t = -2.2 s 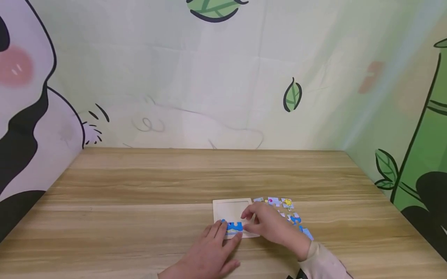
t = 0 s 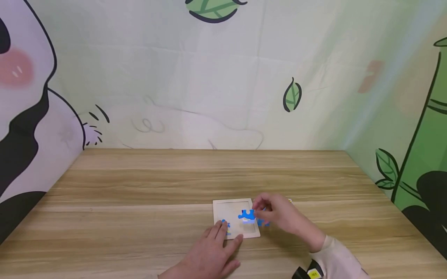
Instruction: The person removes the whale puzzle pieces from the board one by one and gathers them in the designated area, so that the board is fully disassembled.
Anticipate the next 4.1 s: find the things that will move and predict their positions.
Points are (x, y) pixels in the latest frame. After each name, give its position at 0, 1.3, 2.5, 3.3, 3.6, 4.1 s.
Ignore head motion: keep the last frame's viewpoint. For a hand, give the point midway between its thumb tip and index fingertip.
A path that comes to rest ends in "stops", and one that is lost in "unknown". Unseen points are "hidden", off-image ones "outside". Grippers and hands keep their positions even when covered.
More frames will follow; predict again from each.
blue whale puzzle edge piece: (247, 216) (275, 223) (287, 236) stops
right hand: (248, 206) (273, 211) (282, 222) (277, 219) (271, 215) (264, 212)

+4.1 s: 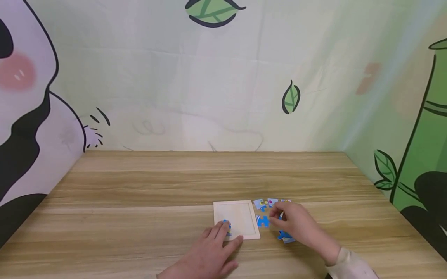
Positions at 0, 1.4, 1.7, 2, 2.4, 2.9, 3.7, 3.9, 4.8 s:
blue whale puzzle corner piece: (228, 227) (228, 227) (228, 227) (224, 229) (224, 228) (226, 228) (248, 219) (252, 220) (266, 230)
left hand: (237, 241) (220, 222) stops
right hand: (264, 213) (231, 214) (226, 217) (223, 220) (224, 217) (226, 214) (245, 206) (249, 206) (261, 215)

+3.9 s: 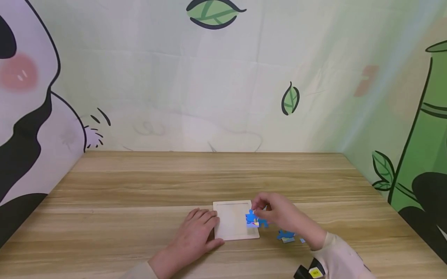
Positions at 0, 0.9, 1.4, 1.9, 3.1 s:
blue whale puzzle corner piece: (251, 219) (265, 230) (269, 237) stops
right hand: (248, 206) (260, 215) (262, 221) (261, 223) unknown

